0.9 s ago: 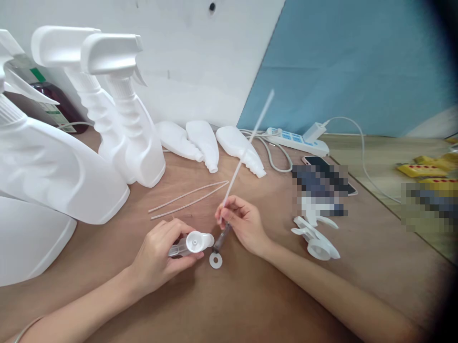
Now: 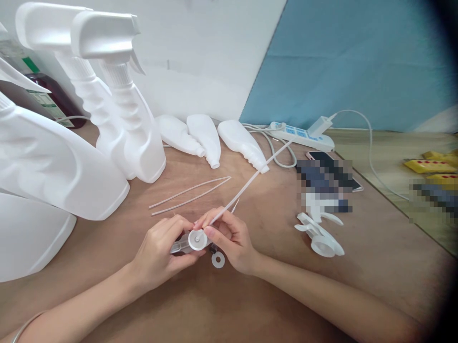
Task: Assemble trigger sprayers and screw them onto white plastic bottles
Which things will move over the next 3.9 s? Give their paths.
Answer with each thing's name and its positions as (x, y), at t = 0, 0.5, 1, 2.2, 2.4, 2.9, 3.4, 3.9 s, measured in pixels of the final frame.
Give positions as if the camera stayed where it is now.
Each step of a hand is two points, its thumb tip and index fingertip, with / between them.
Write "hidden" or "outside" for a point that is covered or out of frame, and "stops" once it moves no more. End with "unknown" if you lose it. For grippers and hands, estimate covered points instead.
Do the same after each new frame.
white trigger sprayer head: (194, 241) (193, 241) (191, 243) (190, 243) (189, 242) (189, 226) (188, 226) (186, 229)
thin white dip tube: (248, 184) (256, 184) (297, 183) (304, 230) (299, 225) (268, 177) (253, 166) (221, 179)
left hand: (198, 246)/(195, 235) (196, 245)/(196, 235) (199, 247)/(201, 234) (200, 247)/(202, 236) (199, 246)/(202, 235) (199, 244)/(194, 221) (196, 233)/(190, 223) (193, 226)/(187, 223)
right hand: (208, 229)/(205, 230) (207, 231)/(205, 230) (201, 240)/(198, 236) (198, 239)/(195, 246) (198, 239)/(196, 245) (211, 215)/(209, 218) (249, 178)/(242, 171) (248, 162)/(265, 150)

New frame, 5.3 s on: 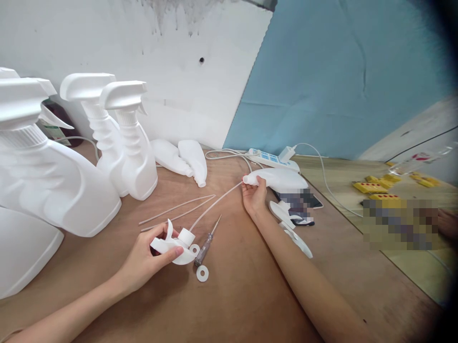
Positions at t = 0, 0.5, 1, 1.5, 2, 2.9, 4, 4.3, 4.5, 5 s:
white trigger sprayer head: (174, 246) (173, 240) (162, 225) (156, 229) (154, 228) stops
thin white dip tube: (215, 203) (201, 202) hidden hidden hidden hidden hidden hidden hidden hidden
white plastic bottle: (278, 180) (262, 176) (232, 192) (232, 195) (224, 193) (228, 196) stops
left hand: (184, 245)/(177, 243) (179, 239)/(174, 235) (169, 221)/(171, 235) (163, 227)/(169, 222) (169, 229)/(171, 224) (173, 230)/(158, 210) (167, 223)/(164, 214) (168, 223)/(162, 211) (173, 227)/(163, 214) (174, 227)/(168, 220)
right hand: (257, 176)/(255, 176) (232, 187)/(235, 181) (197, 217)/(194, 194) (193, 227)/(188, 200) (190, 223)/(185, 213) (186, 225)/(181, 209) (186, 228)/(183, 208) (185, 227)/(182, 208) (185, 228)/(182, 207) (185, 228)/(181, 217)

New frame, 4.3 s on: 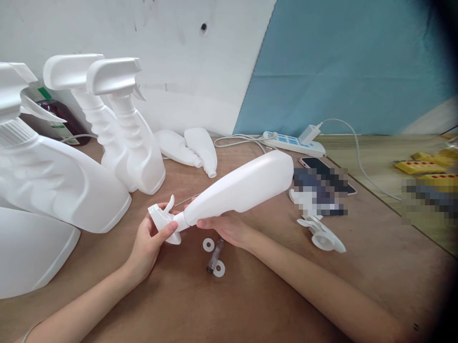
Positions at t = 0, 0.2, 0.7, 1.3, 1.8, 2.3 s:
white trigger sprayer head: (165, 220) (163, 220) (162, 222) (180, 226) hidden hidden
white plastic bottle: (245, 186) (245, 185) (244, 185) (234, 185) hidden (87, 219)
left hand: (178, 219)/(171, 206) (183, 224)/(172, 209) (184, 223)/(178, 215) (211, 275)/(190, 191) unknown
right hand: (197, 223)/(192, 202) (196, 224)/(192, 202) (196, 224)/(191, 212) (216, 201)/(200, 201) (200, 279)/(184, 285) (196, 241)/(188, 228)

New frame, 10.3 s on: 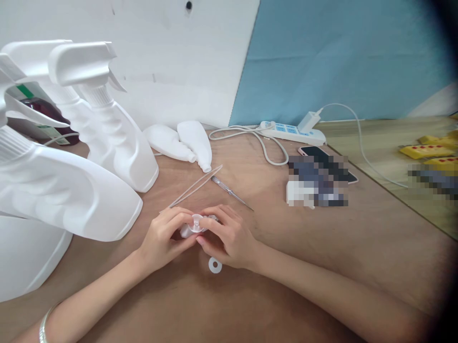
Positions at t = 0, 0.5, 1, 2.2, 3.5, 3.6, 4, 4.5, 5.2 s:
thin white dip tube: (195, 190) (195, 190) (195, 190) (195, 190) (194, 200) (196, 197) (287, 162) (227, 188) (234, 182)
right hand: (201, 237)/(194, 225) (202, 233)/(193, 225) (201, 232)/(194, 227) (222, 206)/(212, 192) (215, 189)/(212, 192) (218, 187)/(214, 189) (238, 173)/(222, 177) (227, 185)/(215, 206) (223, 188)/(211, 207)

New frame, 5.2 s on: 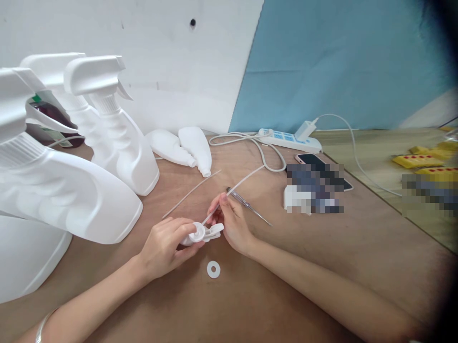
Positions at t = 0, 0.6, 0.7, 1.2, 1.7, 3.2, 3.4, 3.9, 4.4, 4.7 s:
white trigger sprayer head: (201, 232) (203, 233) (204, 233) (201, 231) (200, 231) (196, 236) (196, 236) (195, 235) (202, 232) (203, 249)
thin white dip tube: (233, 188) (244, 186) (245, 186) (264, 175) (264, 171) (187, 183) (195, 180) (210, 181) (214, 171) (223, 184)
left hand: (199, 240)/(198, 233) (201, 242)/(199, 238) (200, 242)/(198, 239) (199, 240)/(197, 238) (198, 241)/(196, 238) (201, 243)/(200, 230) (202, 244)/(200, 230) (202, 244)/(201, 224) (197, 231)/(191, 229) (200, 242)/(189, 242)
right hand: (222, 193)/(211, 212) (224, 196)/(213, 214) (224, 195)/(213, 213) (201, 219)/(196, 225) (202, 218)/(200, 220) (199, 228)/(197, 231) (199, 228)/(198, 232) (198, 229)/(197, 231) (211, 196)/(206, 207) (220, 189)/(209, 193)

